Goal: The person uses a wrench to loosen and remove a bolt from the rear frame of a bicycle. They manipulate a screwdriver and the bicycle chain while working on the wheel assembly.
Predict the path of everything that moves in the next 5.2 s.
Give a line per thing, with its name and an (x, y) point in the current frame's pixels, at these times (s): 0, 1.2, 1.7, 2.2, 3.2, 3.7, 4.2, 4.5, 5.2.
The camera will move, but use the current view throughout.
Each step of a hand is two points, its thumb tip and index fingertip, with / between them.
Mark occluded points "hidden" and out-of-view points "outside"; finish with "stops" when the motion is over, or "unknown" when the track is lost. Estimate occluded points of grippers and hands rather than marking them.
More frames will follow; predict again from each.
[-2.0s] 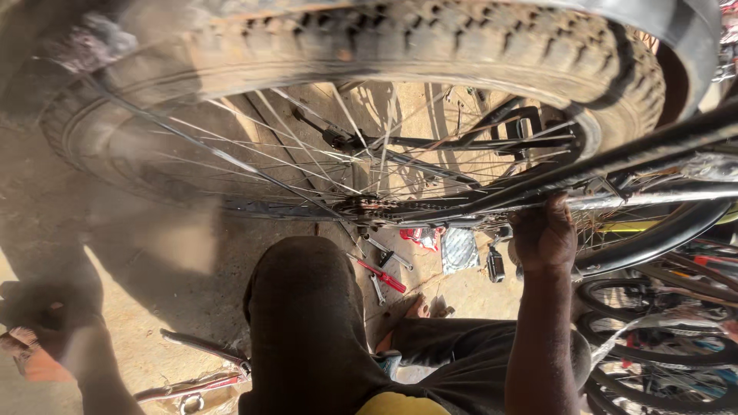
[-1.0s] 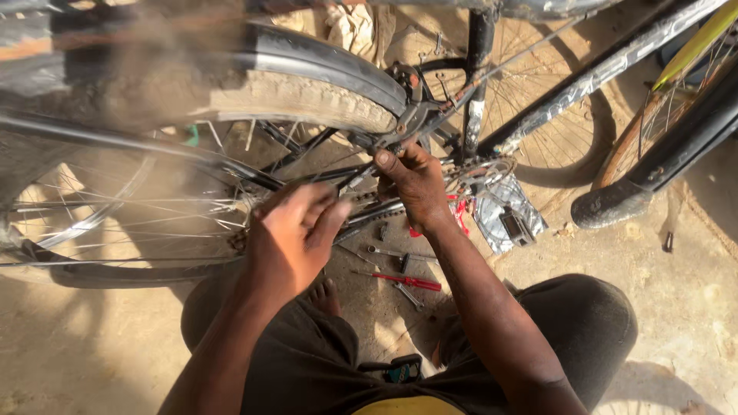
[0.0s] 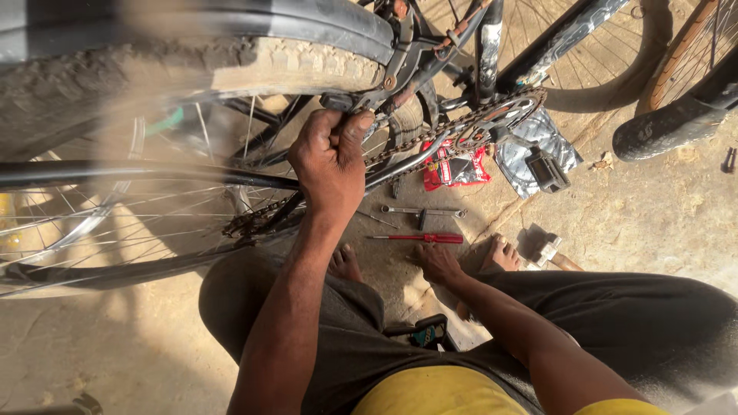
small silver wrench: hidden (367, 149) (394, 119) (370, 186) (394, 145) (389, 145) (404, 125) (404, 119) (408, 110)
black bicycle: (427, 75) (444, 69) (444, 64) (444, 66) (441, 72) (440, 70) (445, 69) (445, 67) (445, 63)
left hand: (366, 116)/(355, 125) (322, 91)/(368, 131) (322, 94)/(369, 131) (327, 95)/(371, 117) (326, 100)/(371, 122) (327, 98)/(368, 123) (327, 98)/(371, 118) stops
right hand: (419, 262)/(420, 252) (371, 151)/(350, 159) (394, 139)/(393, 138) (407, 193)/(390, 198) (413, 153)/(411, 150) (414, 150)/(405, 165) (424, 144)/(416, 158) (423, 147)/(412, 157) (429, 121)/(433, 120)

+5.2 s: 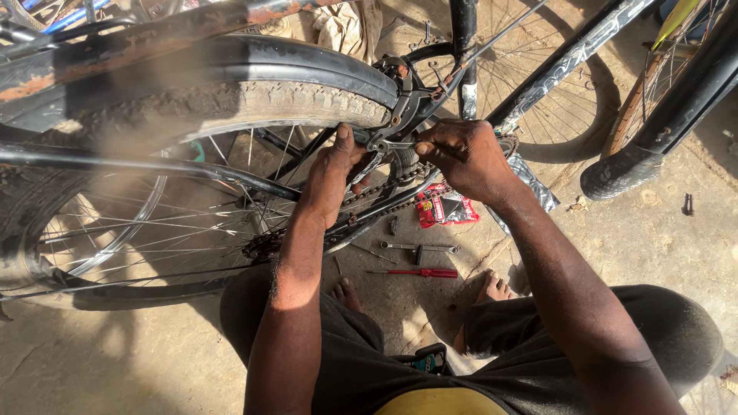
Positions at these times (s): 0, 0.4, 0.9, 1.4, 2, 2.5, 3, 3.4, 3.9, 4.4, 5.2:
small silver wrench: (401, 145) (399, 150) (380, 172) (548, 150) hidden hidden hidden (569, 151) (566, 152) (538, 157) (387, 158)
black bicycle: (427, 106) (432, 108) (441, 106) (436, 107) (429, 110) (423, 108) (426, 95) (435, 93) (435, 94) (434, 93) (431, 104)
left hand: (339, 131)/(376, 153) (341, 132)/(378, 163) (345, 132)/(381, 156) (382, 150)/(361, 165) (384, 151)/(362, 165) (378, 142)/(356, 162) (380, 136)/(358, 156) (380, 139)/(355, 160) (380, 140)/(356, 160) (380, 135)/(356, 157) (356, 122)/(356, 153)
right hand: (417, 148)/(421, 149) (410, 158)/(411, 154) (387, 186)/(374, 198) (532, 158)/(527, 169) (523, 187)/(521, 201) (489, 211)/(485, 226) (458, 218)/(441, 229) (550, 152)/(531, 163) (554, 149)/(533, 160) (535, 164)/(527, 157) (399, 155)/(402, 150)

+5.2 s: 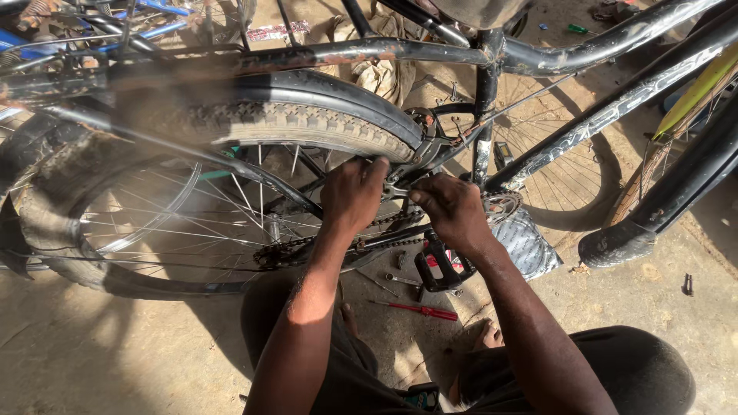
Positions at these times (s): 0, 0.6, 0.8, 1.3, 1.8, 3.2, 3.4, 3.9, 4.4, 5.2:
small silver wrench: (401, 193) (408, 192) (407, 191) (454, 178) (448, 116) hidden (479, 151) (512, 194) (519, 219) (454, 170)
left hand: (379, 157)/(374, 184) (389, 166)/(396, 176) (389, 167)/(398, 177) (386, 155)/(403, 170) (387, 156)/(399, 179) (393, 174)/(386, 189) (400, 180)/(382, 191) (397, 177)/(381, 192) (403, 190)/(385, 194) (401, 191)/(384, 189)
right hand: (413, 191)/(416, 188) (416, 193)/(424, 207) (413, 196)/(414, 214) (462, 192)/(463, 176) (456, 125)/(453, 115) (438, 136)/(446, 142) (482, 168)/(477, 153) (528, 213)/(516, 202) (505, 234)/(500, 225) (450, 180)/(456, 167)

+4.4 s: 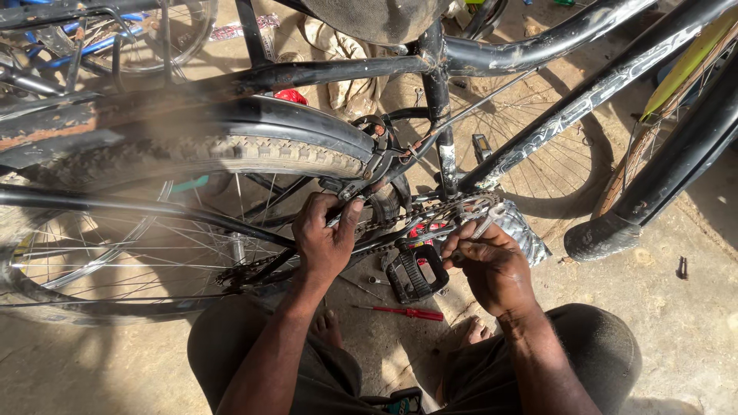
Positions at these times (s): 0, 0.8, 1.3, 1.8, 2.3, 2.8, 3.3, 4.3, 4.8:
small silver wrench: (484, 225) (412, 177) (453, 139) (472, 164) (471, 138) (489, 182) (474, 181) (473, 153) (499, 161)
black bicycle: (406, 161) (402, 159) (403, 157) (408, 159) (403, 160) (408, 170) (404, 158) (412, 154) (420, 168)
left hand: (358, 204)/(341, 208) (358, 204)/(340, 203) (360, 204)/(341, 201) (363, 209)/(349, 207) (361, 207)/(347, 206) (360, 217)/(349, 214) (398, 191)/(373, 181) (388, 182)/(377, 201) (399, 164)/(421, 175)
right hand: (470, 242)/(465, 232) (407, 190)/(415, 174) (471, 143)/(463, 125) (483, 149)/(475, 141) (481, 143)/(477, 132) (484, 155)/(485, 157) (488, 185)/(473, 166) (475, 169)/(473, 139) unknown

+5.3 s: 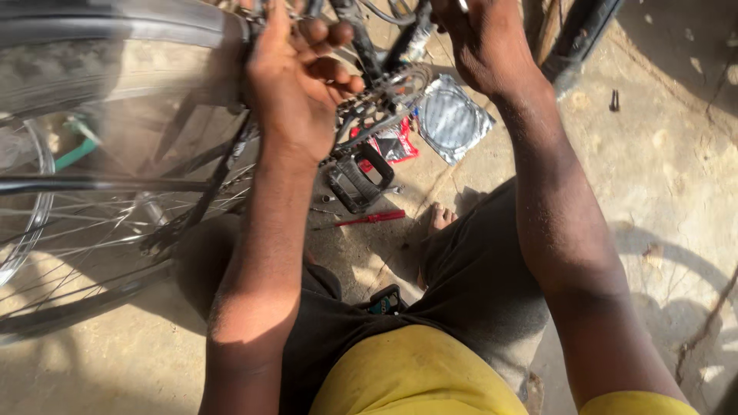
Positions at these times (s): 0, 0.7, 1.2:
small silver wrench: (464, 6) (417, 21) (399, 22)
black bicycle: (317, 40) outside outside
left hand: (269, 4)/(315, 33) (377, 6)/(383, 17) outside
right hand: (450, 3)/(447, 3) (386, 2)/outside (337, 23)/(335, 8)

